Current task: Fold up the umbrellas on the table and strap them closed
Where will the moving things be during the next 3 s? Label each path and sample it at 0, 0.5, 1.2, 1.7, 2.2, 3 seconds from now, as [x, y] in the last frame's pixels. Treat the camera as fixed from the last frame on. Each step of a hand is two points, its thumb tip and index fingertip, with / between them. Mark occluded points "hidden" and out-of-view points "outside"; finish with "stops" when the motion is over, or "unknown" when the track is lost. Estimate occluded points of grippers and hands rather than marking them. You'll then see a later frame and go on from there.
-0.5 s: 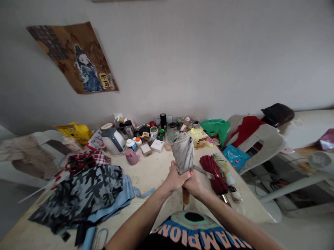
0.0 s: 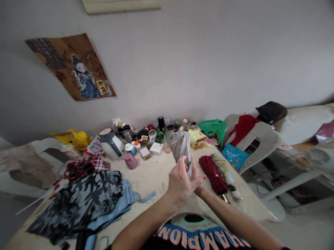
light gray umbrella with wooden handle: [182, 153] [183, 154] [182, 156] [177, 159] [178, 161] [175, 167]
left hand: [200, 176]/[190, 159] [186, 170]/[194, 171] [178, 172]/[183, 176] [178, 168]/[178, 171] [183, 168]/[175, 165] [166, 148]/[169, 147]

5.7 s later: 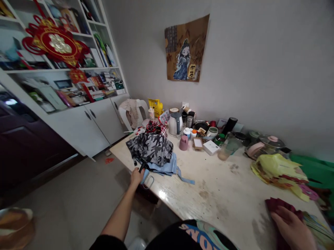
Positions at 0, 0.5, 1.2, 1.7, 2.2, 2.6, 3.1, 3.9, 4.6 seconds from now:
gray camouflage umbrella: [151, 149] [149, 147] [188, 131] [216, 188] [231, 207] [228, 204] [230, 202] [224, 196] [224, 195]
left hand: [143, 169]/[139, 169] [143, 161]/[141, 163] [154, 148]/[155, 148] [218, 159]/[214, 153] [240, 176]/[241, 172] [245, 173]/[245, 165] [219, 182]/[222, 158] [223, 185]/[218, 155] [230, 186]/[229, 165]

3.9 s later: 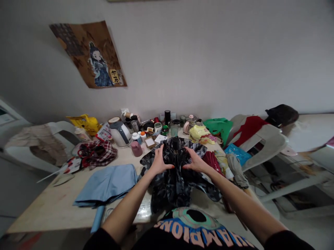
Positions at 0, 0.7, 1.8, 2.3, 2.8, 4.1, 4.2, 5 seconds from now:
left hand: [173, 166]/[163, 145] [178, 164]/[174, 148] [179, 162]/[178, 156] [182, 166]/[180, 160] [181, 167]/[177, 153] [178, 164]/[178, 154] [178, 164]/[178, 155] [172, 156]/[175, 155]
right hand: [183, 167]/[183, 147] [181, 164]/[182, 147] [183, 167]/[180, 154] [188, 154]/[185, 145] [183, 164]/[177, 160] [180, 159]/[178, 151] stops

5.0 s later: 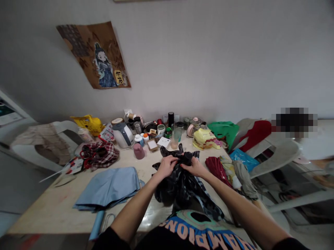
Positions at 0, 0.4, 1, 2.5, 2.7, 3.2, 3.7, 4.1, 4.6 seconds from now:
gray camouflage umbrella: [180, 183] [183, 185] [186, 180] [179, 180] [178, 180] [181, 182] [180, 187] [181, 190] [194, 147]
left hand: [175, 161]/[179, 160] [179, 163]/[183, 161] [173, 167]/[172, 162] [184, 165]/[185, 154] [184, 165]/[184, 154] [176, 180]/[185, 155] [183, 186]/[183, 161] [190, 187]/[192, 168] [208, 162]/[217, 160]
right hand: [182, 165]/[181, 158] [181, 166]/[181, 158] [186, 159]/[186, 156] [185, 181]/[186, 153] [186, 188]/[188, 154] [184, 170]/[184, 159] [184, 178]/[181, 164] [188, 183]/[184, 172] [226, 182]/[231, 169]

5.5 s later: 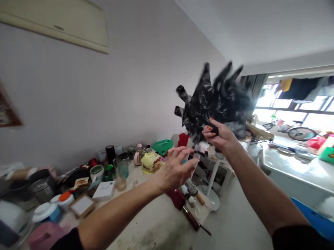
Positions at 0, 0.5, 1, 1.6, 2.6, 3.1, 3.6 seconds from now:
gray camouflage umbrella: [215, 104] [241, 150] [329, 178] outside outside [290, 147] [309, 145]
left hand: [191, 166]/[200, 163] [206, 162]/[209, 173] unknown
right hand: [208, 122]/[210, 128] [218, 152]/[221, 158] [266, 195]/[266, 201] outside/[311, 213] [322, 183]/[299, 188] [300, 179]/[284, 190] [267, 175]/[259, 187]

